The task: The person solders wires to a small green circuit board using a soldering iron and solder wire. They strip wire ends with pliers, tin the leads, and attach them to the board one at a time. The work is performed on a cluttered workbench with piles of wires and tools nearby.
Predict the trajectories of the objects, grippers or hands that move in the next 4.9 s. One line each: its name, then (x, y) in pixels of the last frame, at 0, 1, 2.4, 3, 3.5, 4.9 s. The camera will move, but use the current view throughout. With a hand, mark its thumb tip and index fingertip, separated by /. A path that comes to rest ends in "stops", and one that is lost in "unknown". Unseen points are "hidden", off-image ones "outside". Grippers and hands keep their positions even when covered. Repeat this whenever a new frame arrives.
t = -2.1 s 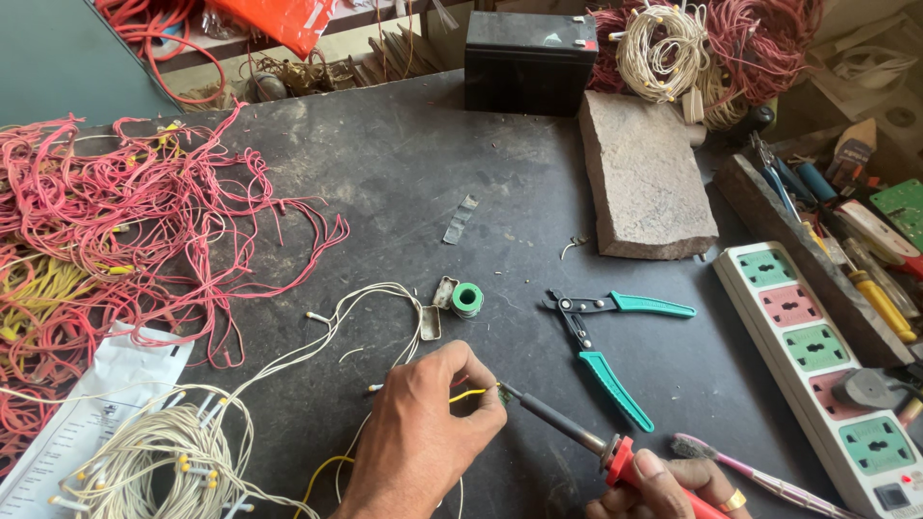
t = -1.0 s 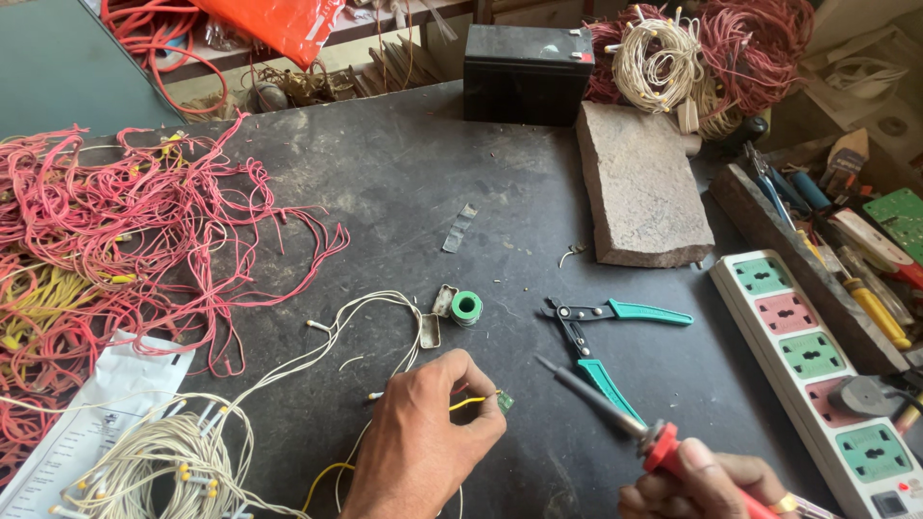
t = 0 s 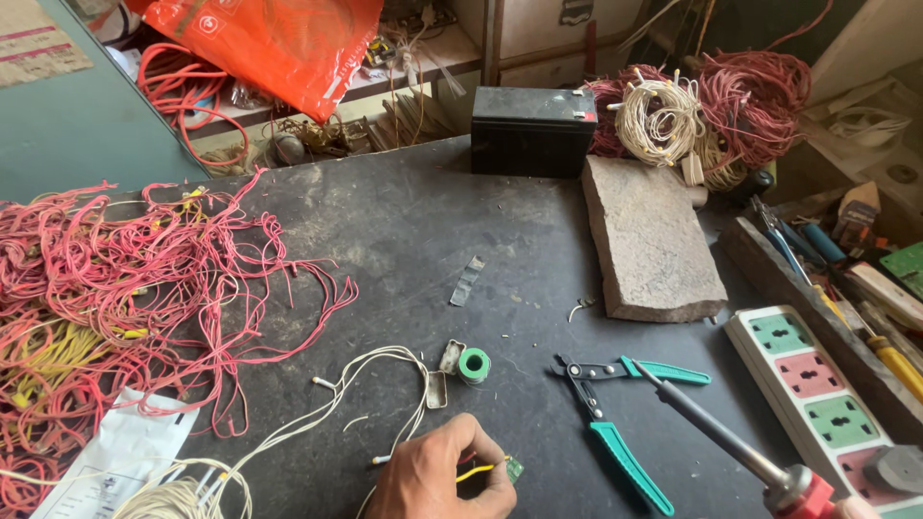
red-handled soldering iron: (793, 490) (617, 388) (587, 396) (548, 406) (545, 405) (532, 411)
small green circuit board: (513, 469) (528, 444) (531, 455) (497, 479) (495, 475) (512, 479)
thin yellow wire: (475, 470) (470, 454) (488, 484) outside outside outside
left hand: (503, 479)/(489, 457) (511, 431)/(504, 435) (492, 438)/(483, 415) (475, 455)/(471, 449) (486, 459)/(477, 452) (497, 469)/(471, 442)
right hand: (835, 475)/(811, 485) (550, 473)/(583, 405) (511, 499)/(553, 406) (520, 505)/(514, 416) (516, 503)/(514, 416) outside/(506, 433)

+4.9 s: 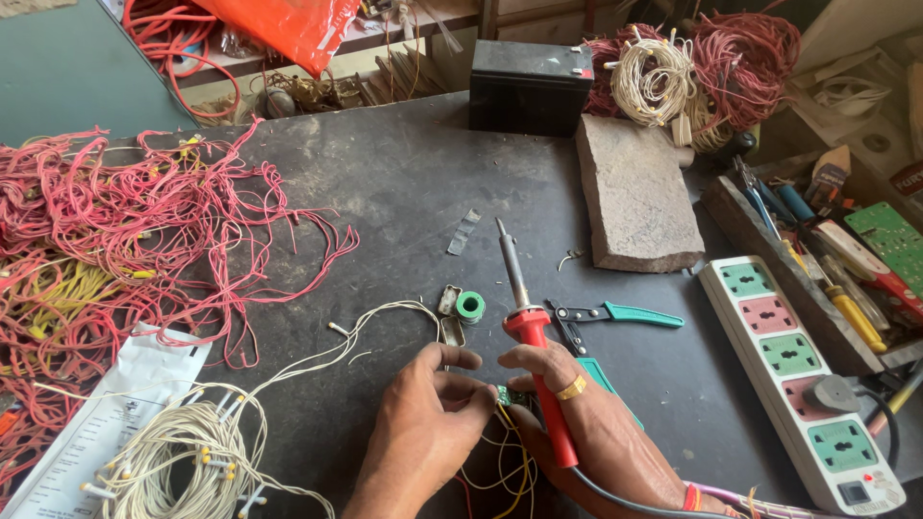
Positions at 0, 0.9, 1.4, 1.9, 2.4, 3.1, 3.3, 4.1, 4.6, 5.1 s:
red-handled soldering iron: (531, 334) (635, 335) (639, 437) (607, 452) (600, 452) (596, 450) (594, 450) (612, 443) (603, 444) (601, 444)
left hand: (497, 388)/(472, 368) (496, 382)/(465, 362) (495, 378)/(462, 367) (497, 380)/(462, 376) (496, 379)/(459, 377) stops
right hand: (509, 427)/(507, 353) (663, 352)/(616, 339) (709, 446)/(679, 437) (665, 458)/(635, 448) (655, 460)/(630, 450) (654, 455)/(627, 448) (650, 456)/(624, 449) (672, 442)/(647, 436) (663, 444)/(635, 438) (659, 448)/(636, 441)

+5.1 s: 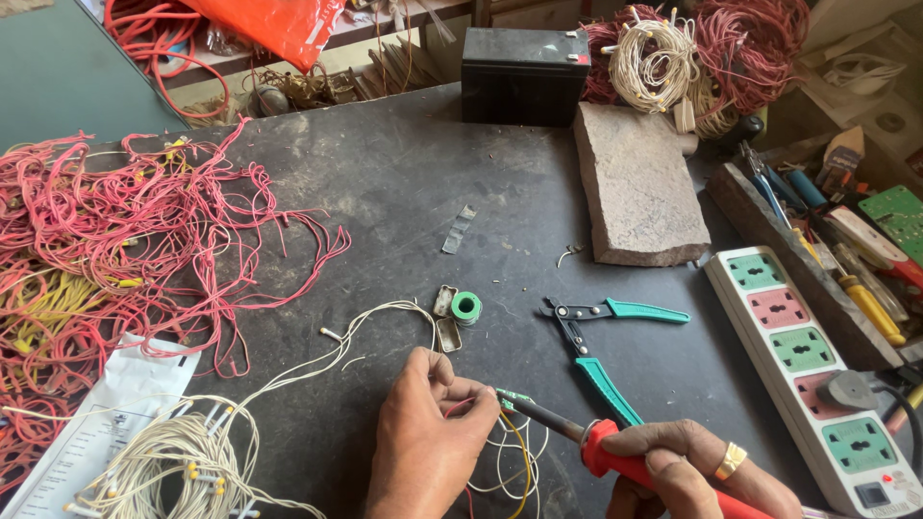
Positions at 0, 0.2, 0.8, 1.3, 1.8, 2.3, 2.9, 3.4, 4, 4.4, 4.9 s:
red-handled soldering iron: (607, 450) (606, 450) (645, 426) (594, 378) (679, 349) (712, 348) (683, 364) (643, 383) (617, 387) stops
thin red wire: (470, 500) (469, 499) (470, 499) (469, 494) (469, 480) (468, 473) (467, 466) (474, 462) stops
thin yellow wire: (526, 460) (526, 459) (527, 459) (532, 451) (496, 446) stops
left hand: (490, 386)/(450, 382) (492, 385)/(450, 379) (491, 385)/(447, 376) (493, 381)/(454, 377) (491, 373)/(458, 359) (488, 362)/(479, 356) (473, 355)/(465, 350) (476, 343)/(468, 345) stops
right hand: (669, 453)/(645, 446) (667, 451)/(642, 446) (701, 423)/(662, 417) (553, 434)/(576, 375) (729, 362)/(669, 334) (761, 333)/(700, 347) (747, 361)/(685, 347) (689, 374)/(647, 370) (657, 381)/(625, 371) (650, 381)/(622, 372) (648, 377)/(620, 370)

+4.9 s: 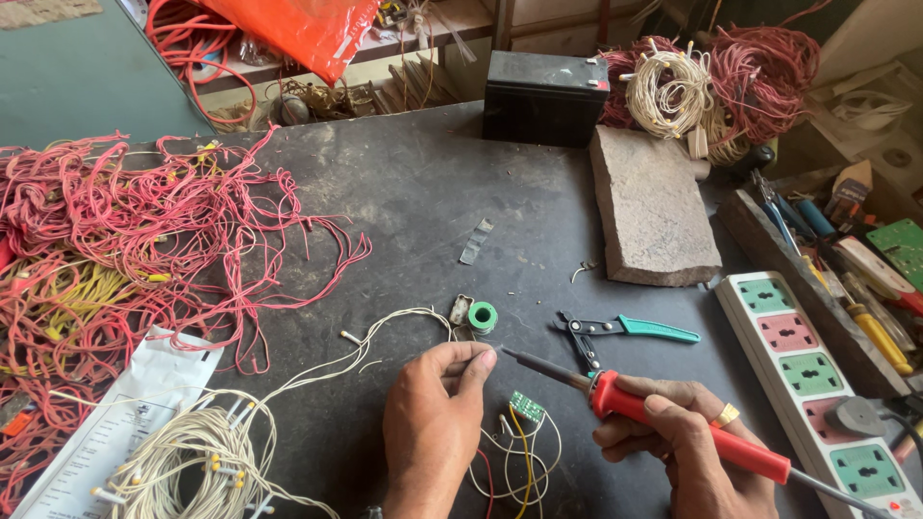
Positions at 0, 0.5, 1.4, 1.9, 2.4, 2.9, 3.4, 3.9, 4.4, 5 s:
red-handled soldering iron: (626, 402) (668, 395) (761, 363) outside (774, 244) (764, 255) (760, 262) (748, 263) stops
teal-handled wire stripper: (604, 350) (604, 350) (604, 350) (604, 350) (604, 350) (604, 350) (604, 350) (604, 350) (586, 352) (622, 313)
thin red wire: (487, 467) (488, 467) (484, 466) (493, 410) (500, 373) (482, 457) (484, 460) (488, 458) (481, 453) (472, 444)
left hand: (492, 348)/(484, 352) (495, 351)/(485, 351) (515, 387)/(515, 382) unknown
right hand: (664, 395)/(635, 387) (715, 395)/(681, 382) (829, 370)/(780, 364) outside (838, 227)/(782, 239) (818, 249)/(788, 252) (828, 276)/(792, 279) (598, 371)/(620, 315) (583, 383)/(596, 322) (619, 342)/(629, 314)

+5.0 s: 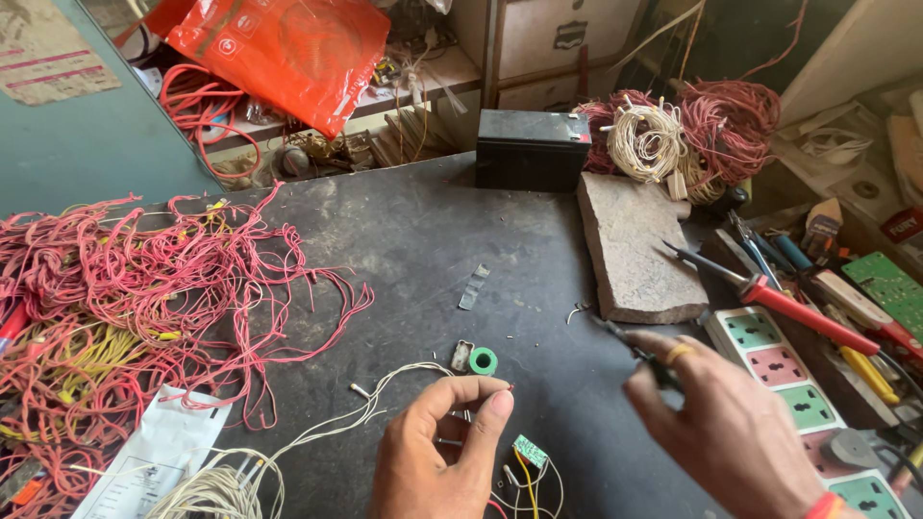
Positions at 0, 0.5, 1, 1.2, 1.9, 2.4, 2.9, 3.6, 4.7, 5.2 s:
teal-handled wire stripper: (646, 358) (573, 346) (613, 390) (565, 409) (560, 413) (563, 412) (576, 396) (558, 414) stops
thin red wire: (498, 506) (521, 488) (507, 474) (497, 471) (501, 488) (502, 487) (497, 477) (497, 463) stops
left hand: (511, 388)/(501, 386) (502, 387)/(505, 378) (503, 381)/(507, 379) (494, 379)/(499, 371) (499, 379)/(501, 376) (500, 384)/(504, 380) (502, 379)/(503, 373) (500, 387)/(495, 361) (504, 379)/(504, 376) (503, 386)/(502, 372)
right hand: (640, 384)/(648, 353) (625, 363)/(609, 386) (579, 391)/(579, 353) (549, 423)/(544, 366) (557, 435)/(548, 387) (573, 439)/(559, 398) (564, 411)/(565, 368) (562, 447)/(540, 375) (570, 443)/(559, 392) (569, 442)/(546, 372)

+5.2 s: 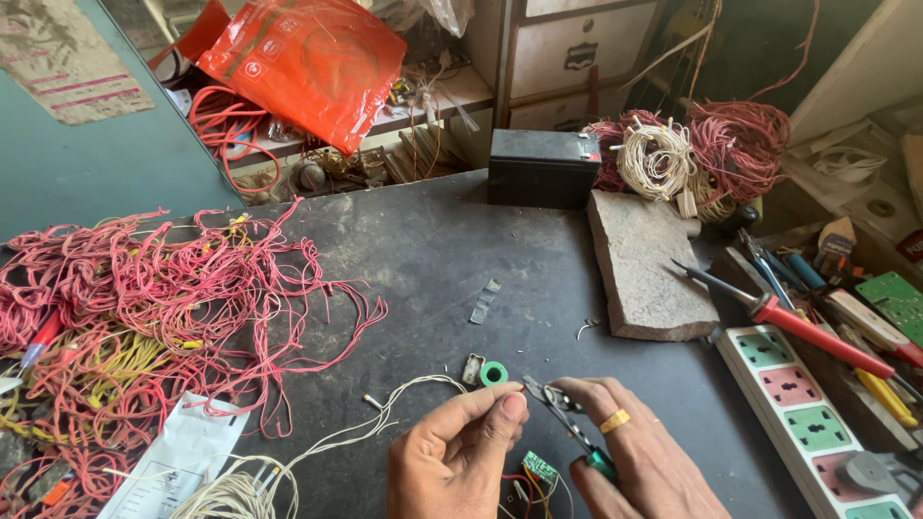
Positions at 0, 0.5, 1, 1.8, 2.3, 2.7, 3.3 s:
thin red wire: (515, 479) (516, 482) (518, 480) (521, 485) (524, 482) (477, 466) (479, 460)
right hand: (585, 461)/(560, 386) (574, 471)/(558, 402) (578, 467)/(557, 392) (574, 467)/(564, 410) stops

